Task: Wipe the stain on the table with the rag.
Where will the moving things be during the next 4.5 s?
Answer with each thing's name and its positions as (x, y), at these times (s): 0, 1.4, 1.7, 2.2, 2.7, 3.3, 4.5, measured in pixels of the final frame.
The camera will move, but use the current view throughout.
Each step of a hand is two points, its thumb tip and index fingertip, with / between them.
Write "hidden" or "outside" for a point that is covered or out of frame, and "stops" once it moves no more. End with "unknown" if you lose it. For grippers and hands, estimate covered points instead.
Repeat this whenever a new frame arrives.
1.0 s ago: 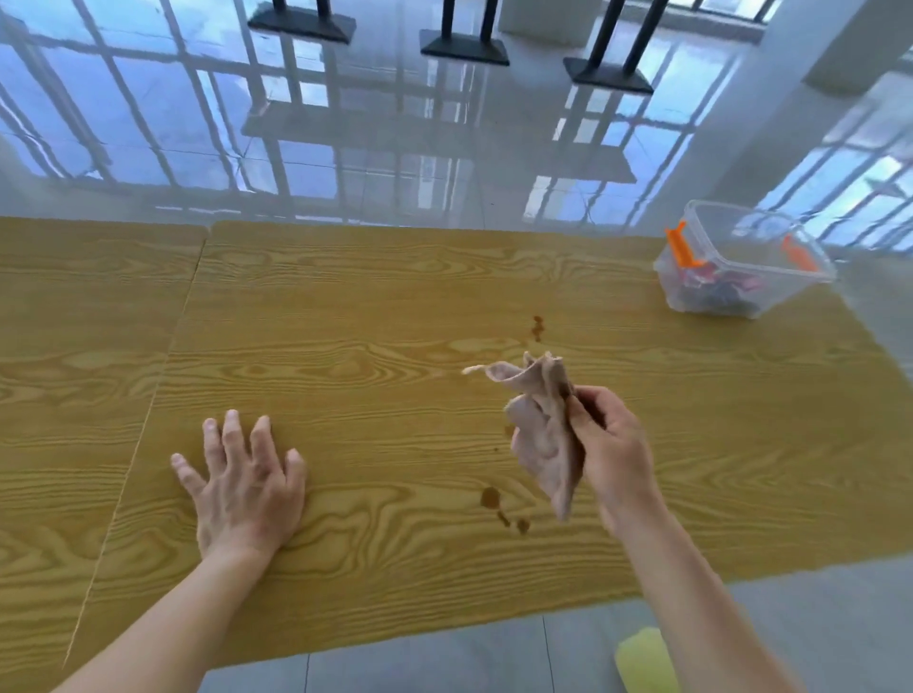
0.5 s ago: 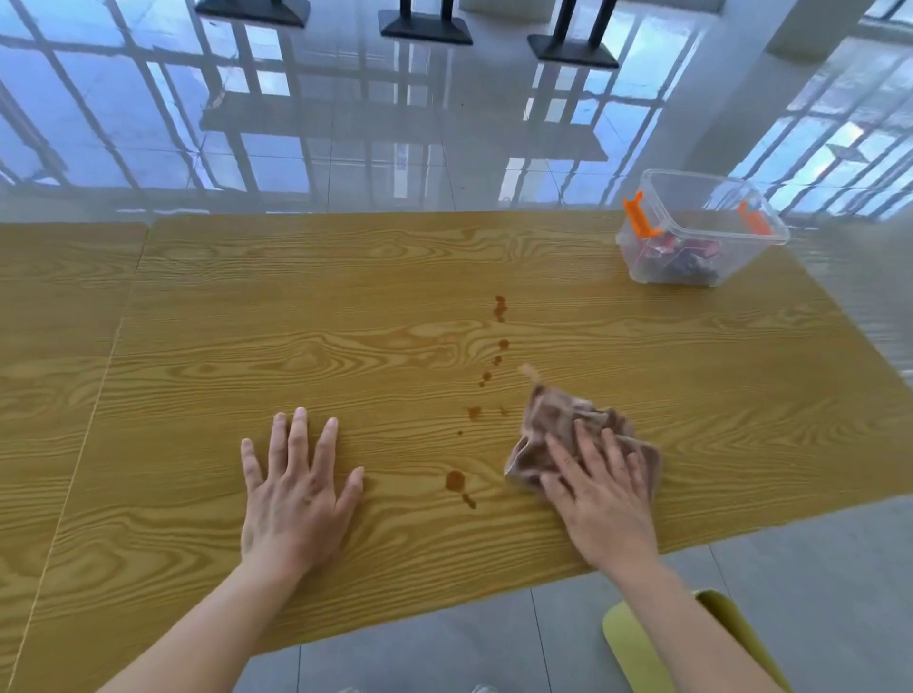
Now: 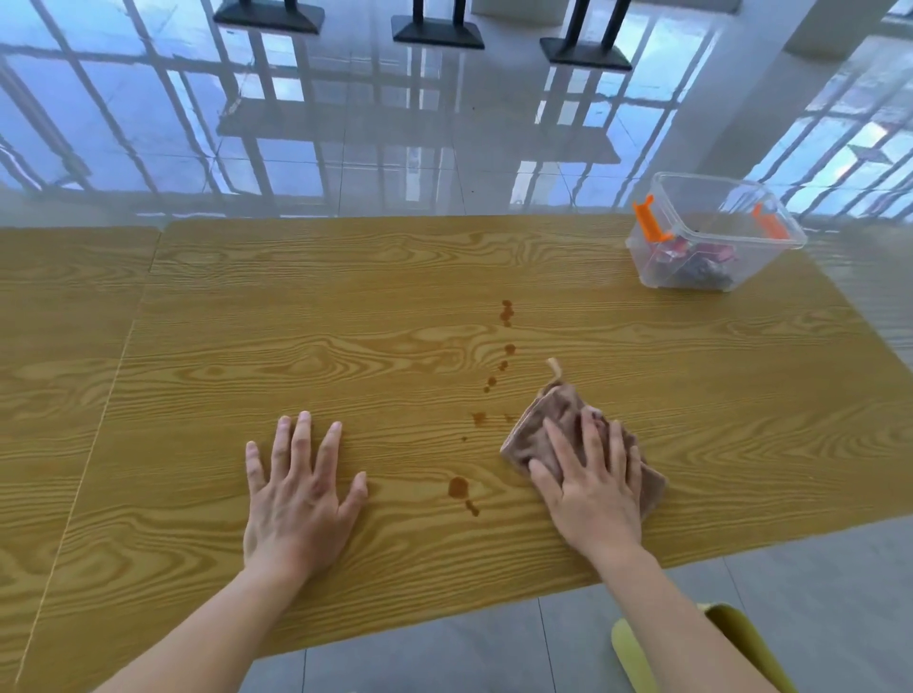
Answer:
brown rag: (576, 446) (515, 452) (541, 438) (552, 412) (553, 384) (486, 424) (537, 383)
left hand: (362, 473)/(333, 423) (362, 474)/(334, 425) (362, 475)/(334, 428) (394, 423)/(377, 377) (388, 422)/(378, 380) (387, 425)/(377, 385) (389, 428)/(378, 388)
right hand: (538, 462)/(554, 419) (458, 465)/(475, 423) (501, 455)/(512, 411) (508, 419)/(523, 378) (508, 388)/(520, 355) (448, 457)/(441, 417) (513, 410)/(503, 380)

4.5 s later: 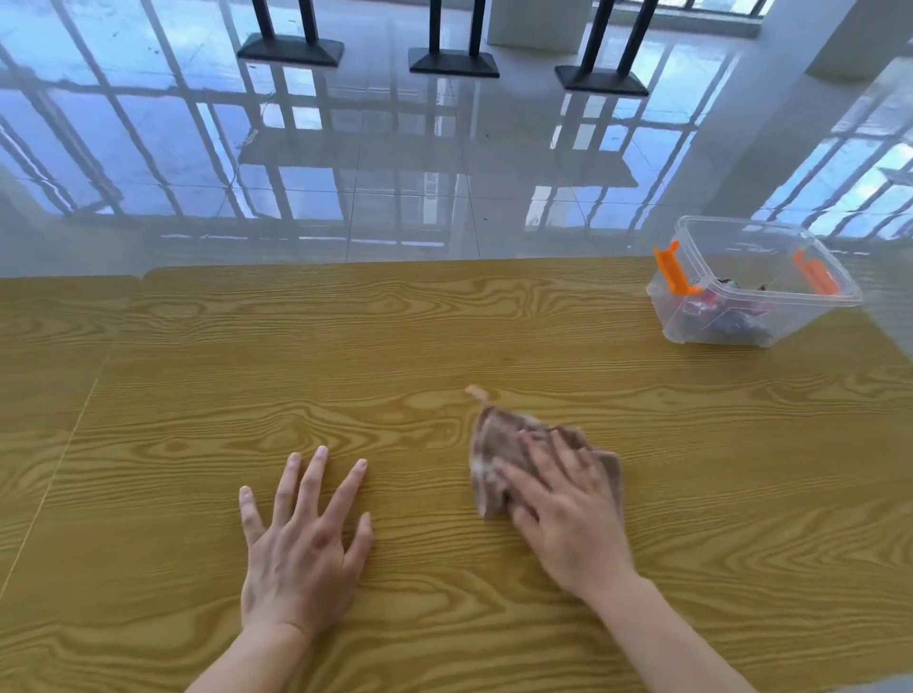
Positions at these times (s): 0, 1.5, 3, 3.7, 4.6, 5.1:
brown rag: (542, 466) (494, 472) (577, 470) (478, 485) (324, 502) (244, 471)
left hand: (366, 519)/(358, 467) (366, 522)/(358, 472) (243, 564)/(243, 500) (243, 564)/(234, 501) (335, 538)/(306, 462) (269, 514)/(240, 445)
right hand: (513, 499)/(502, 459) (507, 408)/(514, 375) (520, 479)/(546, 432) (440, 522)/(447, 461) (362, 556)/(364, 477) (274, 500)/(276, 431)

